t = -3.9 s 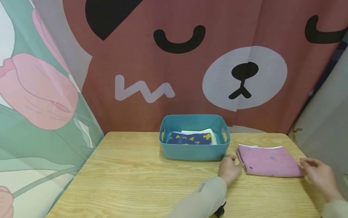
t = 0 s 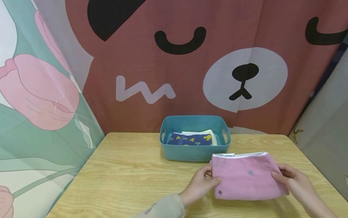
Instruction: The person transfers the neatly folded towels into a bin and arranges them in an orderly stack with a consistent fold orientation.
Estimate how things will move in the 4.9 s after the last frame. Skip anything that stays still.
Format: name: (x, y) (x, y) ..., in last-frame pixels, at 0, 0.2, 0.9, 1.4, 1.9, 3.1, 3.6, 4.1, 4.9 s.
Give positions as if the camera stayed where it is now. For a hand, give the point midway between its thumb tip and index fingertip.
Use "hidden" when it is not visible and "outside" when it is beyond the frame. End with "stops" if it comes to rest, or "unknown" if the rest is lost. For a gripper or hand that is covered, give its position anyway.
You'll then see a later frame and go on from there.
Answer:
folded pink towel with stars: (247, 177) (244, 177) (228, 179) (218, 176) (211, 172) (202, 154) (200, 146) (199, 136) (196, 127)
left hand: (221, 177) (218, 176) (203, 174) (193, 173) (186, 168) (177, 152) (176, 146) (176, 136) (176, 125)
right hand: (274, 169) (271, 170) (252, 172) (242, 170) (237, 167) (228, 150) (226, 141) (225, 133) (220, 124)

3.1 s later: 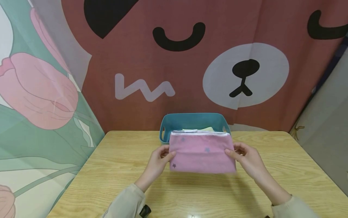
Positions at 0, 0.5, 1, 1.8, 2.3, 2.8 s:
folded pink towel with stars: (202, 153) (200, 144) (199, 135) (196, 125) (194, 125) hidden
left hand: (177, 151) (176, 144) (176, 134) (176, 124) (174, 126) unknown
right hand: (228, 148) (226, 139) (225, 131) (220, 122) (218, 122) unknown

